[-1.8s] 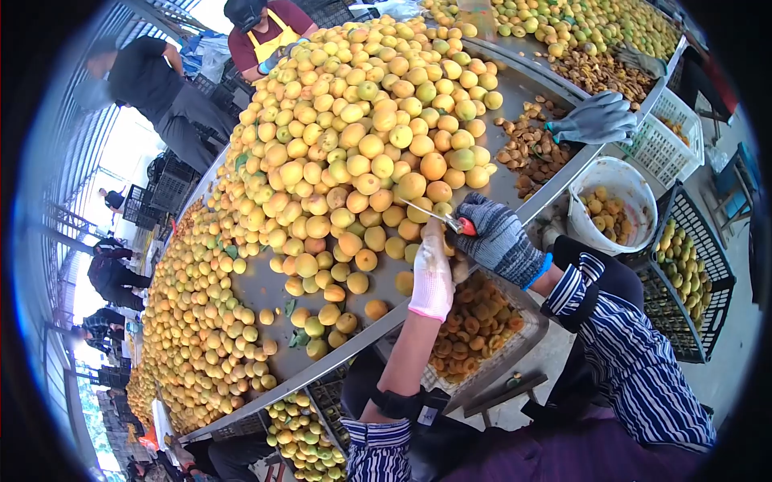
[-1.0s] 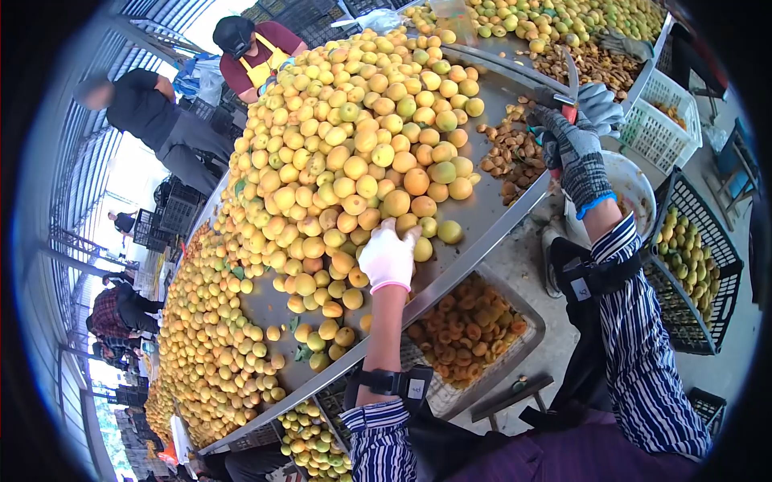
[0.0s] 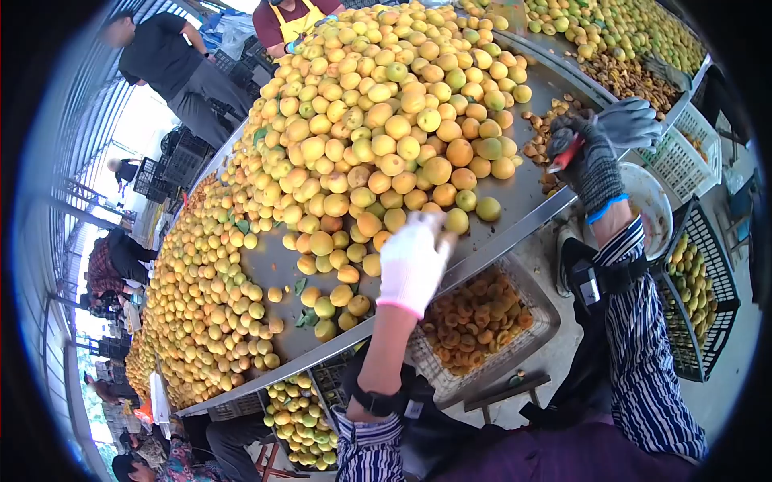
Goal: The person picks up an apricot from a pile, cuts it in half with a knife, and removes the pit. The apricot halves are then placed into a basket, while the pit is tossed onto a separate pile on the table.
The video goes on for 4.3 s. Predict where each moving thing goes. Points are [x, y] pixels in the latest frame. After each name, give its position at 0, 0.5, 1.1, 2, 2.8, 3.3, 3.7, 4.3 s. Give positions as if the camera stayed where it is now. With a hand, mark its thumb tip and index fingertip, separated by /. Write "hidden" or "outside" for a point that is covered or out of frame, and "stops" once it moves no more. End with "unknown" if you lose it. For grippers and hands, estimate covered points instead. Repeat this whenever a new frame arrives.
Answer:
curved knife with red handle: [569, 149] [484, 163] [440, 206] [418, 233] [425, 226] [429, 216] [435, 205] [440, 196]
yellow apricot: hidden [430, 212] [418, 226] [375, 226] [394, 226] [402, 220] [407, 224] [416, 232]
left hand: [458, 240]/[446, 225] [437, 219]/[424, 197] [413, 237]/[413, 218] [379, 241]/[370, 213] [401, 243]/[394, 215] [395, 238]/[395, 208] [415, 243]/[396, 217] [403, 236]/[417, 222]
right hand: [570, 116]/[562, 117] [473, 185]/[474, 194] [424, 242]/[431, 214] [425, 247]/[418, 245] [427, 243]/[423, 240] [430, 230]/[426, 233] [433, 224]/[428, 224] [435, 220]/[431, 212]

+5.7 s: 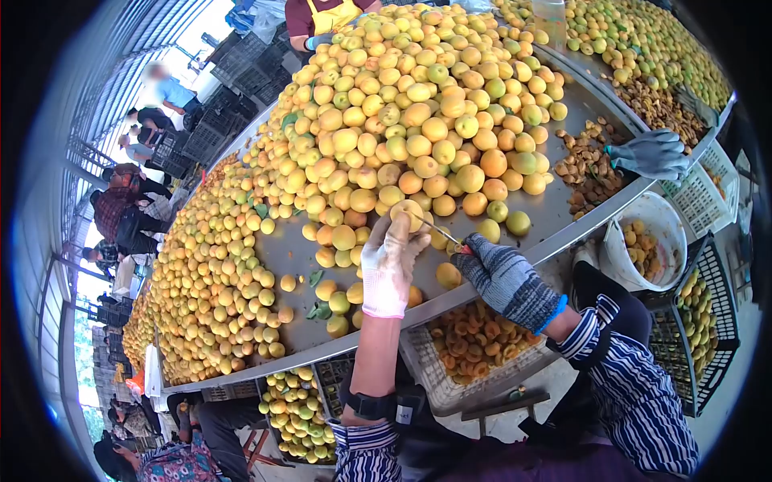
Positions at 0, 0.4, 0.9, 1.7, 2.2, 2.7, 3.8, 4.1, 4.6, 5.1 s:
curved knife with red handle: [457, 243] [461, 241] [458, 242] [457, 230] [457, 222] [483, 209] [583, 161] [577, 173] [563, 165] [496, 204]
yellow apricot: [407, 217] [420, 214] [430, 213] [440, 218] [444, 216] [434, 221] [514, 273] [518, 284] [513, 274] [475, 231]
left hand: [399, 219]/[406, 206] [405, 207]/[423, 215] [413, 202]/[440, 224] [452, 218]/[435, 214] [441, 214]/[437, 214] [420, 213]/[438, 224] [482, 240]/[525, 268] [505, 258]/[523, 268] [508, 271]/[501, 250] [460, 224]/[476, 209]
right hand: [459, 261]/[468, 252] [461, 259]/[471, 251] [461, 260]/[470, 250] [465, 238]/[457, 206] [461, 242]/[456, 212] [497, 219]/[490, 238] [548, 168]/[522, 166] [541, 192]/[517, 181] [540, 161]/[524, 170] [481, 246]/[483, 215]

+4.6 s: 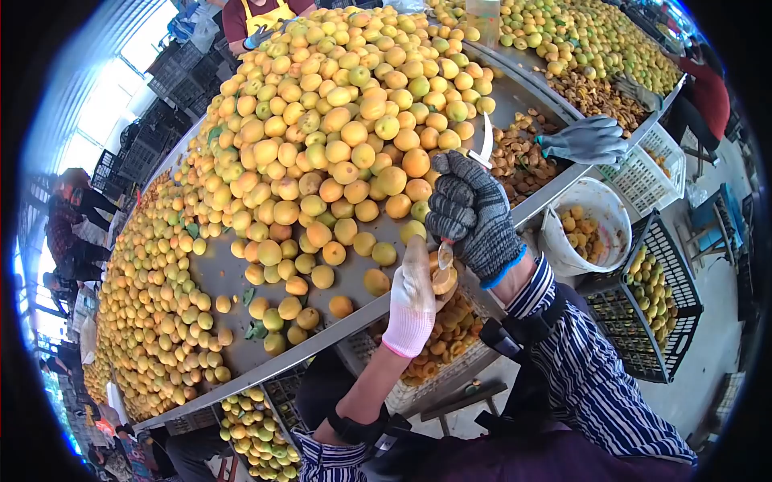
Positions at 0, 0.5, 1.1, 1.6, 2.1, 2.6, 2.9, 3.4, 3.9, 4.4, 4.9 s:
curved knife with red handle: [482, 158] [413, 206] [424, 206] [509, 141] [549, 113] [430, 186] [393, 219] [373, 257] [395, 248] [398, 249] [392, 253]
yellow apricot: [442, 275] [392, 235] [401, 246] [423, 264] [412, 327] hidden hidden hidden hidden hidden hidden
yellow apricot: [297, 286] [297, 286] [297, 286] [297, 286] [297, 286] [300, 283] [270, 275] [313, 237] [338, 232] [341, 232] [355, 232]
left hand: [435, 273]/[426, 251] [374, 230]/[393, 212] [387, 233]/[399, 215] [428, 279]/[431, 270] [422, 342]/[410, 329] [299, 281]/[281, 290] [309, 275]/[282, 272] [277, 232]/[324, 225] [313, 227]/[335, 217] [327, 226]/[340, 216] [331, 221]/[359, 227]
right hand: [458, 156]/[440, 168] [400, 250]/[402, 217] [410, 239]/[409, 215] [489, 154]/[499, 139] [531, 117]/[533, 112] [427, 196]/[424, 199] [397, 234]/[392, 237] [380, 275]/[378, 278] [402, 267]/[395, 260] [399, 269]/[409, 262] [392, 272]/[401, 265]

